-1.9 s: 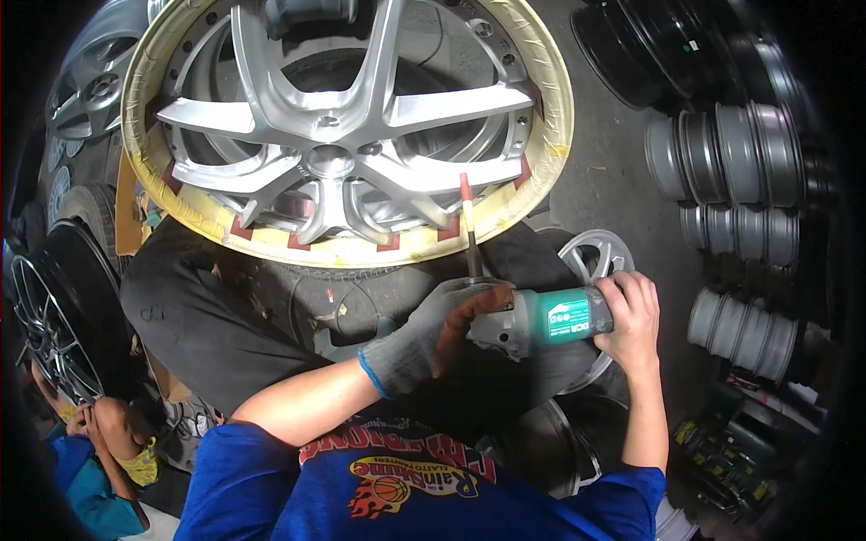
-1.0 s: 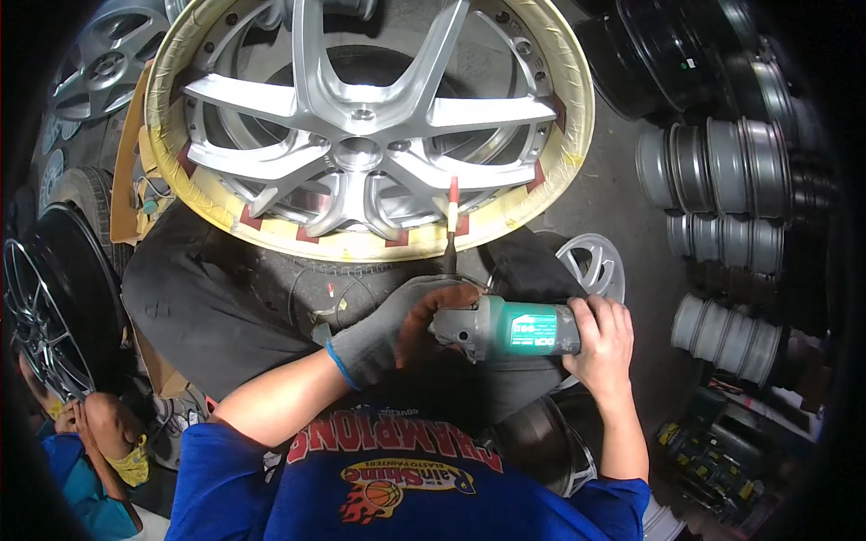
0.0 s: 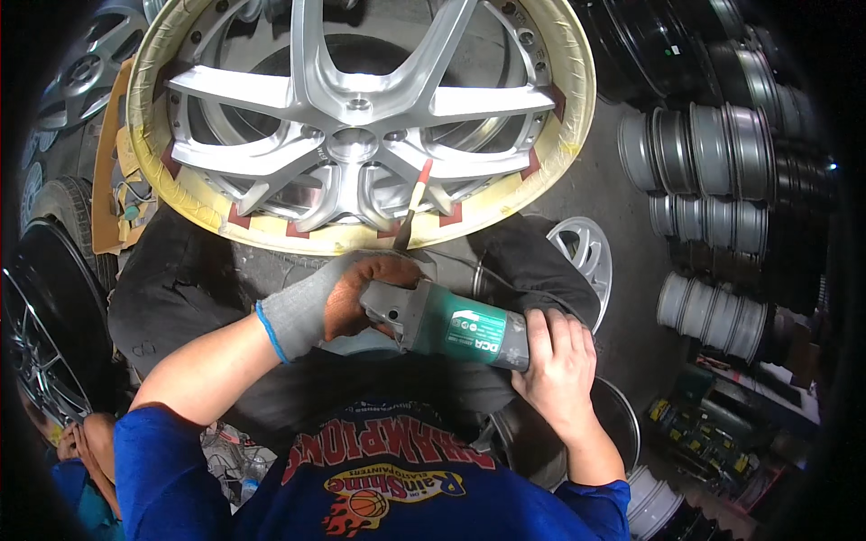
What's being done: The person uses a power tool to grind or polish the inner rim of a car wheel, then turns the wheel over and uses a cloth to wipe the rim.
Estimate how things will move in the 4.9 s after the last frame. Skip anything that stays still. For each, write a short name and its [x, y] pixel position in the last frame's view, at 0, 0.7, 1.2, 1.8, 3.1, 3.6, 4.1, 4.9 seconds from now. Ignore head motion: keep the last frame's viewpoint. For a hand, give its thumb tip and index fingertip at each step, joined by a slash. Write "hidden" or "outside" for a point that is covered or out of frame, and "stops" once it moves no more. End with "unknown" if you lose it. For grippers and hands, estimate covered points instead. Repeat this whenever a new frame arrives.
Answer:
green angle grinder with sanding tip: [440, 323] [406, 308] [541, 320] [573, 290] [535, 307] [494, 316] [442, 304] [545, 309]
left hand: [392, 324]/[418, 287] [357, 255]/[383, 262] [517, 284]/[521, 290] [556, 260]/[555, 264] [509, 322]/[505, 277] [457, 277]/[470, 298] [399, 343]/[411, 274] [507, 334]/[521, 263]
right hand: [522, 366]/[531, 310] [497, 354]/[505, 297] [578, 346]/[591, 294] [602, 304]/[609, 265] [582, 320]/[579, 276] [547, 339]/[547, 287] [508, 333]/[509, 277] [588, 322]/[595, 280]

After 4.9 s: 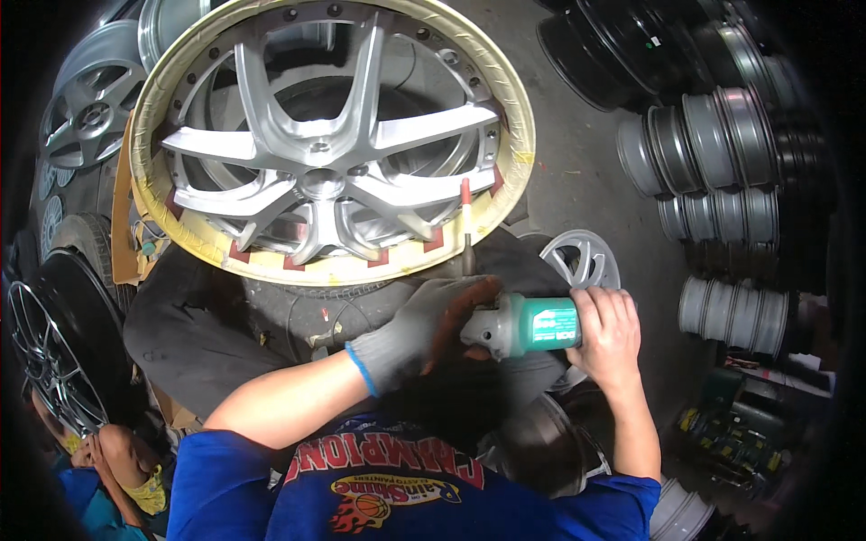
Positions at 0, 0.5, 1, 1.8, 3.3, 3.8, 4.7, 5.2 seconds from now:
green angle grinder with sanding tip: [525, 325] [545, 305] [536, 314] [499, 328] [472, 331] [546, 304] [529, 313] [501, 325]
left hand: [485, 352]/[493, 280] [512, 337]/[527, 266] [513, 331]/[512, 284] [469, 304]/[473, 310] [428, 325]/[439, 288] [525, 300]/[523, 267] [489, 337]/[504, 276] [471, 337]/[476, 285]
right hand: [577, 335]/[575, 290] [593, 316]/[592, 276] [583, 321]/[579, 281] [553, 333]/[544, 290] [542, 344]/[536, 296] [592, 315]/[594, 279] [580, 321]/[576, 281] [561, 338]/[553, 293]

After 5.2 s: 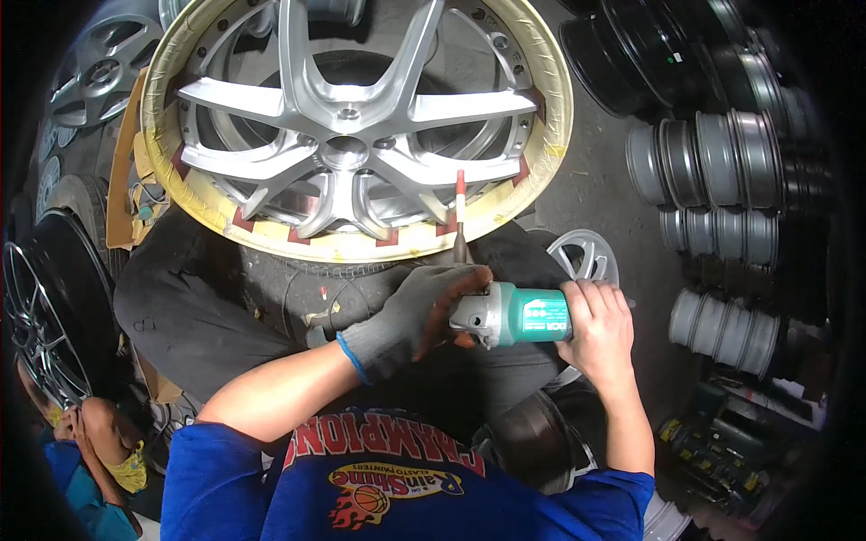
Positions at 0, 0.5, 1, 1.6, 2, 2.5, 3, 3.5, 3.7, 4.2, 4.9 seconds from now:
green angle grinder with sanding tip: [514, 315] [477, 322] [429, 304] [504, 318] [534, 305] [526, 311] [505, 321] [472, 325] [439, 320] [389, 306] [305, 387]
left hand: [484, 324]/[492, 272] [434, 283]/[444, 285] [378, 273]/[391, 247] [482, 271]/[490, 281] [526, 263]/[526, 267] [514, 279]/[511, 273] [472, 344]/[492, 285] [442, 341]/[449, 290] [395, 313]/[407, 287] [366, 259]/[372, 276] [296, 368]/[292, 349]
right hand: [569, 333]/[569, 287] [532, 348]/[532, 294] [493, 332]/[492, 281] [572, 327]/[577, 284] [593, 316]/[599, 279] [586, 321]/[591, 280] [569, 332]/[570, 288] [539, 340]/[538, 295] [513, 338]/[513, 297] [479, 321]/[482, 289] [347, 399]/[327, 355]

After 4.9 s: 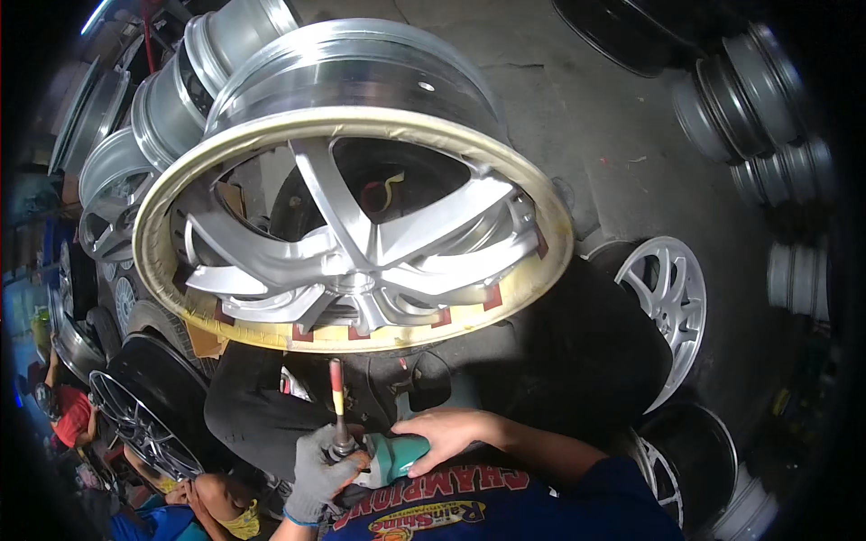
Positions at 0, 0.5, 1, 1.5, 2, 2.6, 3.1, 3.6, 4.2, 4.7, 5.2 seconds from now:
green angle grinder with sanding tip: [390, 457] [398, 462] [325, 520] [348, 505] [352, 481] stops
silver wheel with yellow taped rim: [352, 223] [352, 223] [352, 223] [352, 223] [355, 225] [366, 225] [357, 235] [369, 253] [375, 236] [338, 253] [324, 258]
left hand: [364, 460]/[361, 443] [368, 459]/[363, 441] [290, 518]/[282, 506] [214, 488]/[194, 477] [131, 278]/[143, 263] [158, 251]/[159, 251] [139, 312]/[149, 293] [161, 393]/[179, 385] [269, 429]/[263, 415] [276, 450]/[264, 431] [273, 442]/[282, 447]
right hand: [416, 475]/[400, 436] [412, 470]/[409, 441] [369, 520]/[362, 484] [367, 497]/[377, 469] [578, 213]/[551, 221] [556, 273]/[538, 253] [590, 190]/[553, 176] [581, 173]/[553, 169] [517, 54]/[513, 80] [416, 33]/[419, 74] [341, 52]/[361, 79]

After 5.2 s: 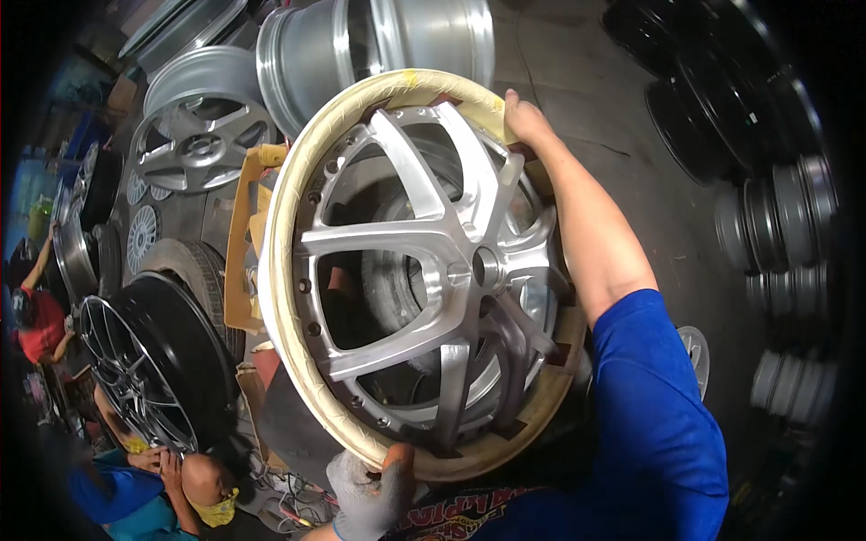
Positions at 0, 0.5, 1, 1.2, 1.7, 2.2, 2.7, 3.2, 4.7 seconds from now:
silver wheel with yellow taped rim: [440, 270] [444, 265] [462, 269] [502, 285] [499, 289] [505, 283] [511, 281] [501, 296] [504, 292]
left hand: [392, 448]/[390, 454] [372, 429]/[361, 422] [307, 306]/[306, 293] [391, 399]/[382, 395] [421, 409]/[402, 413] [439, 428]/[420, 404] [427, 424]/[415, 407] [395, 408]/[403, 408] [397, 410]/[395, 410]
right hand: [506, 88]/[505, 118] [588, 222]/[583, 229] [615, 243]/[600, 253] [616, 201]/[610, 215] [590, 187]/[590, 199] stops

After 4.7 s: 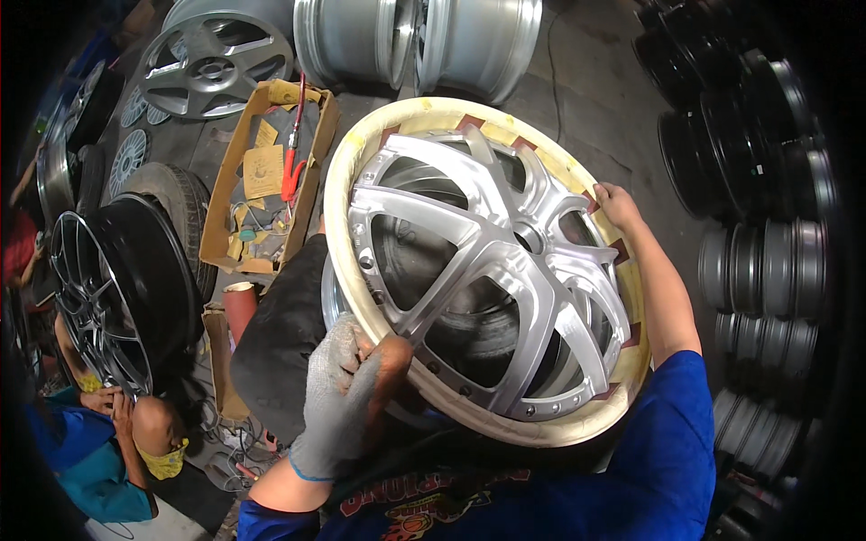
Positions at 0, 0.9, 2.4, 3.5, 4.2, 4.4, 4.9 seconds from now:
silver wheel with yellow taped rim: [495, 264] [491, 265] [490, 261] [486, 265] [545, 194] [512, 214] [513, 214]
left hand: [400, 343]/[395, 346] [331, 335]/[336, 334] [347, 338]/[350, 358] [336, 164]/[320, 184] [302, 135]/[311, 133] [321, 162]/[331, 154] [305, 170]/[329, 178]
right hand: [595, 185]/[592, 196] [594, 187]/[593, 199] [599, 189]/[598, 202] [623, 288]/[610, 294] [680, 281]/[664, 263] [631, 280]/[624, 264] [650, 262]/[637, 247]

